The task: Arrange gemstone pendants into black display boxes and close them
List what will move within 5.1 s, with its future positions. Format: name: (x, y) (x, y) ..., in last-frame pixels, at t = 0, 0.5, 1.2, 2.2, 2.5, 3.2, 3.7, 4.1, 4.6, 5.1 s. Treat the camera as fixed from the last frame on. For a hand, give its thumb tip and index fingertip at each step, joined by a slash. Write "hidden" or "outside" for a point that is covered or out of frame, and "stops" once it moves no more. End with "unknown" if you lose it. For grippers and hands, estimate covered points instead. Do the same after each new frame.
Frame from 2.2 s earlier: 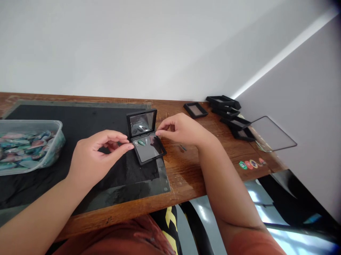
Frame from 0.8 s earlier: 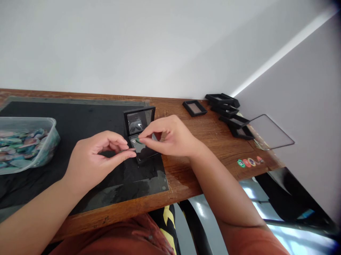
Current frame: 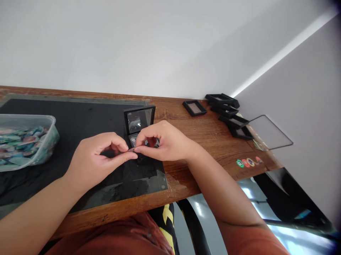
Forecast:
small green pendant: (132, 150) (126, 146) (119, 141) (121, 141) (121, 141) (121, 143) (120, 148) (120, 145) (137, 146) (139, 149)
dark teal glossy pendant: (190, 145) (190, 145) (190, 145) (190, 145) (190, 145) (190, 145) (190, 145) (190, 145) (180, 146) (167, 148)
left hand: (136, 153)/(125, 154) (126, 146)/(118, 141) (116, 143)/(115, 141) (118, 142)/(119, 140) (118, 141)/(118, 141) (120, 145)/(117, 145) (118, 149)/(122, 142) (121, 147)/(119, 143) (139, 150)/(136, 145) (141, 153)/(137, 146)
right hand: (135, 150)/(139, 151) (159, 139)/(160, 142) (159, 141)/(160, 142) (152, 145)/(165, 145) (155, 144)/(157, 138) (151, 134)/(161, 139) (160, 129)/(162, 130) (186, 141)/(186, 131) (188, 147)/(187, 139) (186, 145)/(181, 136)

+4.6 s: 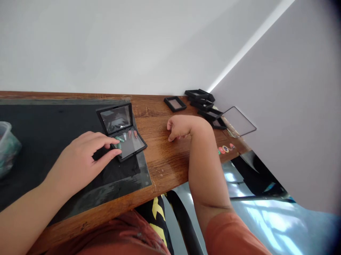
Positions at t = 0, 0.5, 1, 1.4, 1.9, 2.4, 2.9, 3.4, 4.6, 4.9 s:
dark teal glossy pendant: (160, 142) (146, 145) (127, 150) (126, 146) (129, 149) (128, 149) (126, 147) stops
left hand: (118, 150)/(117, 145) (122, 153)/(118, 147) (122, 155)/(116, 150) (120, 155)/(116, 151) (119, 158)/(116, 150) (117, 155)/(116, 150) (105, 150)/(106, 147) outside (121, 141)/(117, 150) (114, 137)/(109, 152)
right hand: (171, 142)/(169, 134) (168, 140)/(163, 132) (132, 150)/(131, 146) (129, 150)/(132, 147) (136, 153)/(135, 150) (136, 149)/(135, 151) (131, 152)/(132, 151) (128, 138)/(137, 140) (114, 148)/(105, 142) (112, 149)/(108, 146)

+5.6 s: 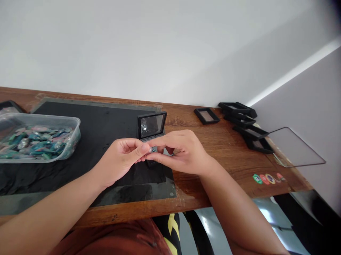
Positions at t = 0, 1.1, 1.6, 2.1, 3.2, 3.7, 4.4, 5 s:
blue-green pendant: (154, 149) (166, 145) (166, 147) hidden (164, 151) (161, 152) (164, 151) hidden
shiny teal pendant: hidden hidden hidden hidden (144, 134) (145, 135) (152, 145) (154, 147)
right hand: (146, 158)/(144, 150) (166, 140)/(178, 145) (168, 132)/(168, 131) (160, 146)/(158, 138) (171, 151)/(171, 154) (164, 155)/(166, 154) (169, 154)/(168, 152) (156, 155)/(154, 148)

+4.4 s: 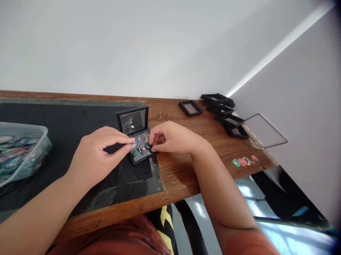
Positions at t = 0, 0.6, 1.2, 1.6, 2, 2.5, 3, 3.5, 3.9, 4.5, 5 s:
shiny teal pendant: (134, 143) (136, 144) (136, 143) (135, 140) (131, 133) (132, 137) (133, 140) (154, 141) (153, 144) (151, 144) hidden
mauve glossy pendant: hidden hidden hidden hidden hidden hidden hidden hidden (102, 167) (108, 149) hidden
left hand: (131, 143)/(134, 143) (131, 143)/(130, 147) (133, 145)/(136, 145) (134, 145)/(135, 145) (135, 140)/(129, 141) (136, 143)/(132, 147) (130, 140)/(129, 141) (121, 160)/(114, 156) (101, 172)/(103, 165) (110, 149)/(104, 154) (135, 142)/(127, 154)
right hand: (154, 150)/(152, 148) (137, 153)/(136, 146) (132, 154)/(141, 151) (132, 149)/(140, 145) (135, 141)/(132, 131) (133, 145)/(128, 132) (136, 141)/(138, 130) (156, 147)/(154, 141) (155, 150)/(151, 143) (154, 151)/(149, 143) (132, 155)/(126, 144)

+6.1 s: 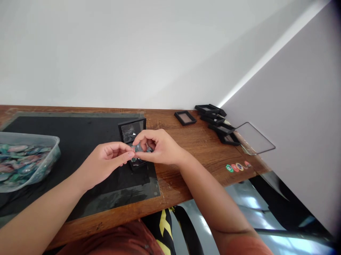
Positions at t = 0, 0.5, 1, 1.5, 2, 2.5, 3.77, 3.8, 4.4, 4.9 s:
mauve glossy pendant: (134, 151) (134, 151) (133, 150) (128, 162) (123, 173) hidden (130, 154) (130, 154) (133, 151) (132, 154)
left hand: (136, 154)/(134, 156) (136, 154)/(134, 156) (134, 150)/(132, 151) (131, 142)/(129, 149) (128, 165)/(124, 161) (124, 166)/(118, 170) (128, 151)/(125, 153) (128, 151)/(125, 153) (129, 153)/(128, 154) (128, 153)/(125, 156)
right hand: (134, 157)/(134, 148) (136, 157)/(136, 148) (133, 155)/(137, 150) (133, 158)/(132, 156) (137, 148)/(137, 145) (141, 144)/(141, 141) (134, 154)/(132, 154) (134, 155)/(132, 155) (132, 162)/(127, 150) (131, 164)/(127, 154)

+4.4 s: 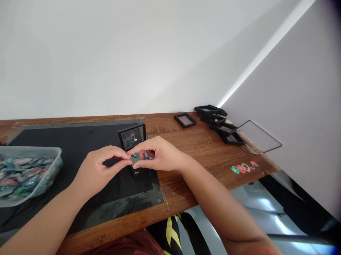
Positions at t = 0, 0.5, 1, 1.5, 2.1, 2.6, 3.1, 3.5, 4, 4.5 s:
mauve glossy pendant: (134, 157) (132, 160) (146, 150) (152, 156) stops
left hand: (130, 160)/(129, 162) (128, 160)/(126, 163) (136, 169)/(132, 165) stops
right hand: (133, 169)/(128, 157) (132, 172)/(128, 161) (145, 155)/(145, 150) (156, 162)/(154, 157) (155, 162)/(154, 158) (154, 163)/(151, 157) (156, 160)/(152, 157) (155, 162)/(151, 158) (156, 161)/(151, 157) (156, 161)/(154, 157)

